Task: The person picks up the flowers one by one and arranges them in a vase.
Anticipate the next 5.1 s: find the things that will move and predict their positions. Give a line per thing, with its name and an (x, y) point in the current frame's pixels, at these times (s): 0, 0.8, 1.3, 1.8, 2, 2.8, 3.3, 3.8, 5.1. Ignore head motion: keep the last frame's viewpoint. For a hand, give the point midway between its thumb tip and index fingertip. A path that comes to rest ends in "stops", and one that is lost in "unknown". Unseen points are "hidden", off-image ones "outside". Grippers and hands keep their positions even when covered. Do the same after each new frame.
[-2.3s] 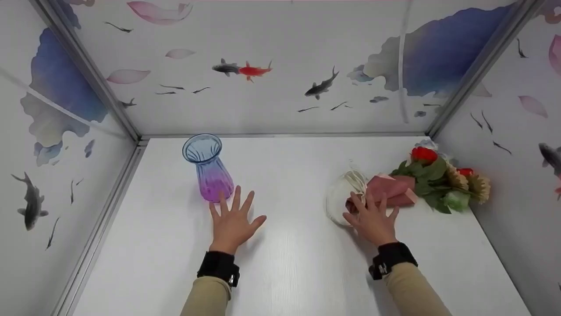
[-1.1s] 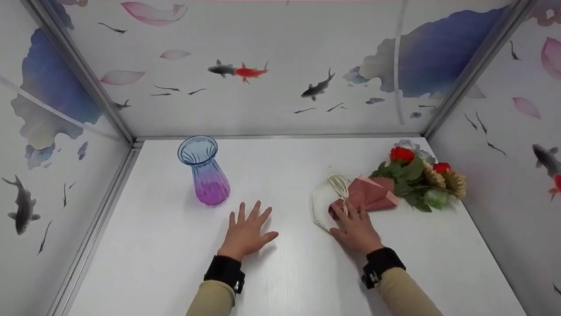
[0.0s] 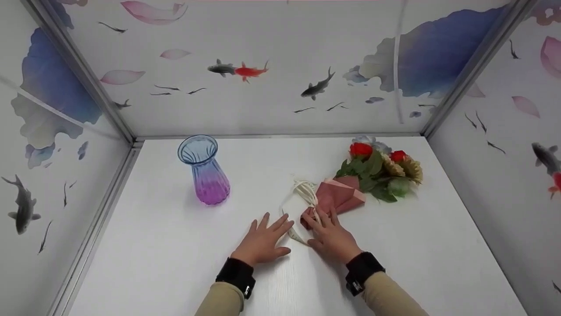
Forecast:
left hand: (295, 236) (285, 239) (276, 236) (265, 235) (261, 232) (257, 228) (293, 230) (297, 231) (290, 228)
right hand: (311, 227) (306, 231) (314, 224) (324, 224) (325, 224) (325, 213) (316, 209) (314, 207) (312, 207)

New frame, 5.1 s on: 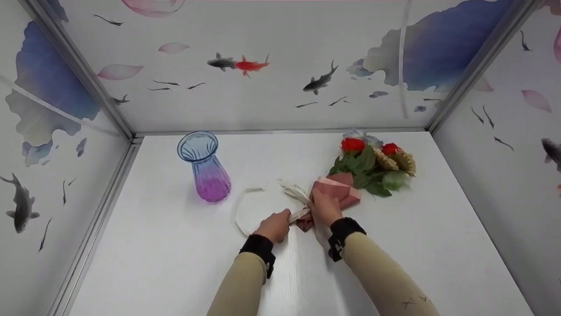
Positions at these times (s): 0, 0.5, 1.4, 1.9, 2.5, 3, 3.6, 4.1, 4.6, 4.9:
left hand: (292, 225) (292, 223) (293, 222) (295, 223) (290, 223) (286, 222) (269, 222) (260, 222) (252, 224) (247, 223)
right hand: (314, 204) (314, 203) (314, 198) (317, 198) (329, 202) (331, 205) (337, 209) (337, 210) (339, 212) (341, 212)

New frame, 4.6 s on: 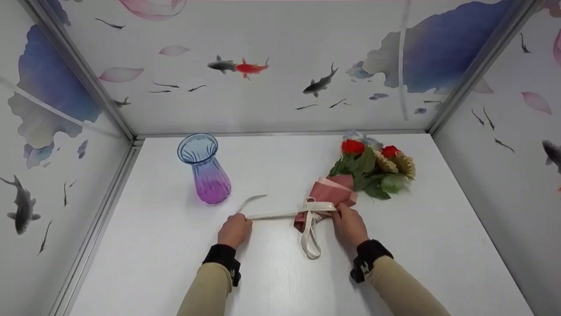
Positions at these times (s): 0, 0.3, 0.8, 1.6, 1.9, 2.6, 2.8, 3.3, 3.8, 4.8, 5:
left hand: (251, 226) (247, 225) (242, 224) (234, 227) (233, 227) (231, 220) (238, 213) (270, 210) (298, 215) (298, 223) (295, 222)
right hand: (338, 215) (341, 215) (344, 214) (353, 214) (355, 214) (376, 213) (380, 206) (357, 201) (334, 213) stops

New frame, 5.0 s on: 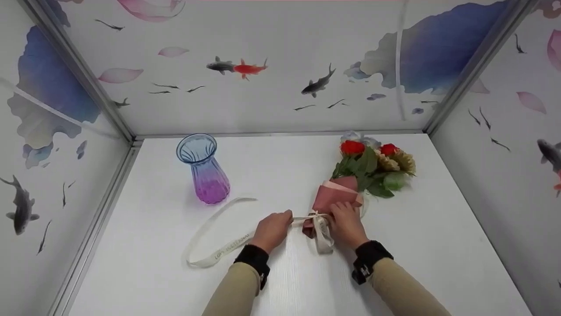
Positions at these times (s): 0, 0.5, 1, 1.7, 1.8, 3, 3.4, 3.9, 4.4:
flower bouquet in pink wrapping: (356, 182) (356, 182) (355, 183) (348, 183) (345, 182) (328, 183) stops
cream ribbon: (316, 217) (314, 216) (313, 216) (299, 211) (295, 209) (279, 206) stops
left hand: (294, 221) (291, 221) (288, 220) (274, 216) (270, 216) (250, 213) (249, 214) (249, 214) (242, 206)
right hand: (333, 216) (334, 217) (337, 219) (344, 219) (347, 220) (367, 216) (385, 212) (385, 210) (384, 206)

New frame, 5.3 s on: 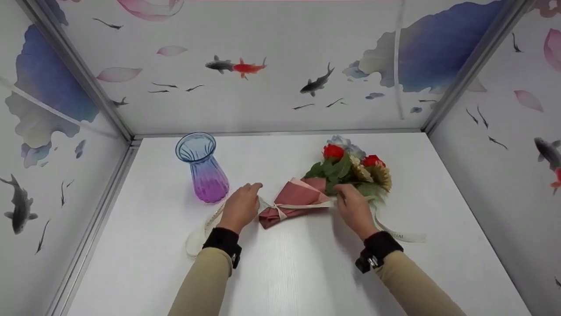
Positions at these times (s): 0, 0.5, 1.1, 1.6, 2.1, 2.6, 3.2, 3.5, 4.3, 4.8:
cream ribbon: (277, 206) (282, 207) (284, 211) (283, 211) (284, 211) (284, 211) (286, 212) (286, 212) (284, 213) (290, 211)
left hand: (264, 192) (280, 203) (285, 210) (287, 211) stops
right hand: (339, 193) (298, 211) (292, 218) (291, 217) (294, 220) (291, 219) (295, 215) (297, 213) (294, 220) (304, 212)

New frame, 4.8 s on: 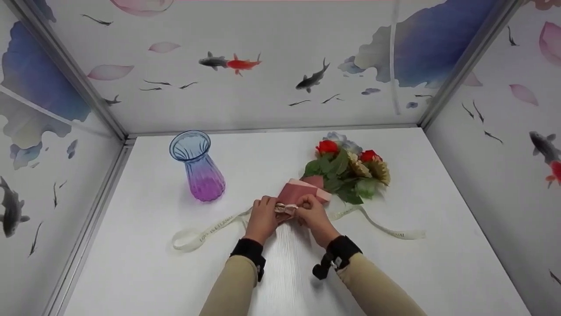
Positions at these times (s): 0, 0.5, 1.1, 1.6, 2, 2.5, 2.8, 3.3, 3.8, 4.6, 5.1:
cream ribbon: (287, 209) (291, 208) (295, 208) (298, 206) (302, 207) (303, 207) (303, 208) (298, 209) (295, 212) stops
right hand: (301, 209) (308, 204) (326, 192) (343, 186) (360, 181) (377, 176) (388, 175) (413, 176) (442, 183) (439, 183) (409, 175)

